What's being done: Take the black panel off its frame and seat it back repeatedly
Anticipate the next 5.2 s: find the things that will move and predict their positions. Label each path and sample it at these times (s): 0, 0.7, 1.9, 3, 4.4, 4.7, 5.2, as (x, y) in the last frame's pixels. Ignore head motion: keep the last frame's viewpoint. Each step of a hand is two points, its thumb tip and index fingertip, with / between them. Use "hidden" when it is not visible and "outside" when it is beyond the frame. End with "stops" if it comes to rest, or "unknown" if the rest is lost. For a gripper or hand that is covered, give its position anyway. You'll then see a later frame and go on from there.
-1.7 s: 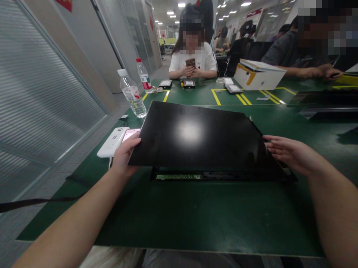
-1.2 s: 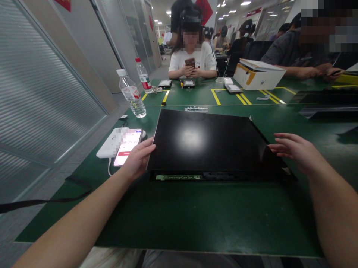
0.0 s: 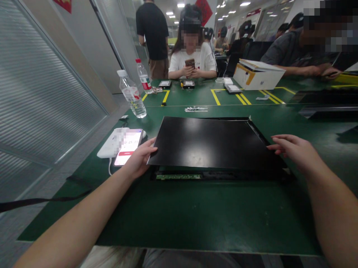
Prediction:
left hand: (160, 149)/(165, 137) (165, 151)/(168, 136) (165, 149)/(167, 138) (165, 148)/(168, 136) (164, 154)/(166, 144) stops

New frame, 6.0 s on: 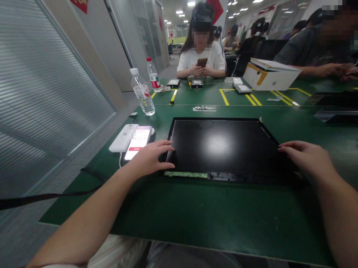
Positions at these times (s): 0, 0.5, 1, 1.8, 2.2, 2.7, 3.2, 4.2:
left hand: (175, 166)/(175, 153) (172, 169)/(173, 156) (172, 168)/(175, 158) (170, 167)/(176, 157) (166, 167)/(175, 157) (166, 165)/(176, 159) (169, 152)/(173, 147) (167, 149)/(173, 143)

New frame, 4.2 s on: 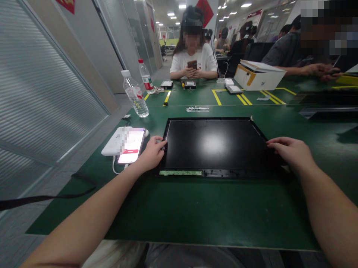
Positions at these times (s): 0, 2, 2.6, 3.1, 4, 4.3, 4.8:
black display panel: (215, 143) (213, 143) (213, 143) (212, 143) (214, 137) (213, 134) (230, 141)
left hand: (162, 150)/(168, 144) (163, 147)/(162, 138) (169, 150)/(161, 137) (169, 151)/(168, 137) (167, 148)/(166, 126) (161, 144)/(159, 123) (158, 141)/(166, 129)

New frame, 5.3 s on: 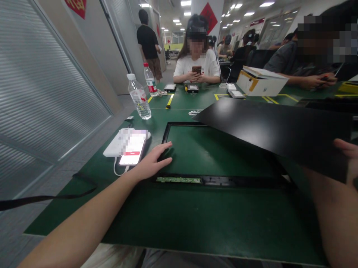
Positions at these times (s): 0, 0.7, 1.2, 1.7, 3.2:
black display panel: (282, 130) (298, 133) (311, 136) (305, 135) (297, 136)
left hand: (172, 158)/(174, 144) (174, 166)/(177, 151) stops

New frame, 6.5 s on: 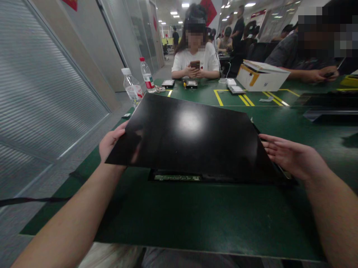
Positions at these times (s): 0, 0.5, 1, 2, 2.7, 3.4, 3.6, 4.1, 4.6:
black display panel: (194, 137) (208, 140) (209, 140) (210, 143) stops
left hand: (127, 129)/(134, 117) (156, 141)/(161, 131) (157, 142)/(161, 131) (163, 145)/(166, 136) (164, 149)/(167, 137) (165, 149)/(166, 136) (165, 149)/(166, 136) stops
right hand: (271, 145)/(261, 137) (280, 137)/(274, 132) (277, 136)/(271, 131) (273, 138)/(269, 133) (270, 139)/(267, 134) (266, 141)/(263, 138) (266, 141)/(263, 139) (267, 141)/(263, 140) (275, 142)/(269, 143)

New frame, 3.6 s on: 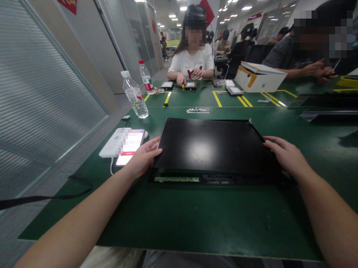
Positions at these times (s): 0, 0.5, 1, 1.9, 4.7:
left hand: (165, 151)/(165, 137) (165, 151)/(164, 139) (165, 152)/(163, 139) (165, 152)/(166, 140) (164, 173)/(176, 165)
right hand: (265, 142)/(262, 140) (265, 141)/(262, 140) (274, 143)/(267, 143) (269, 153)/(262, 147) (270, 153)/(263, 147)

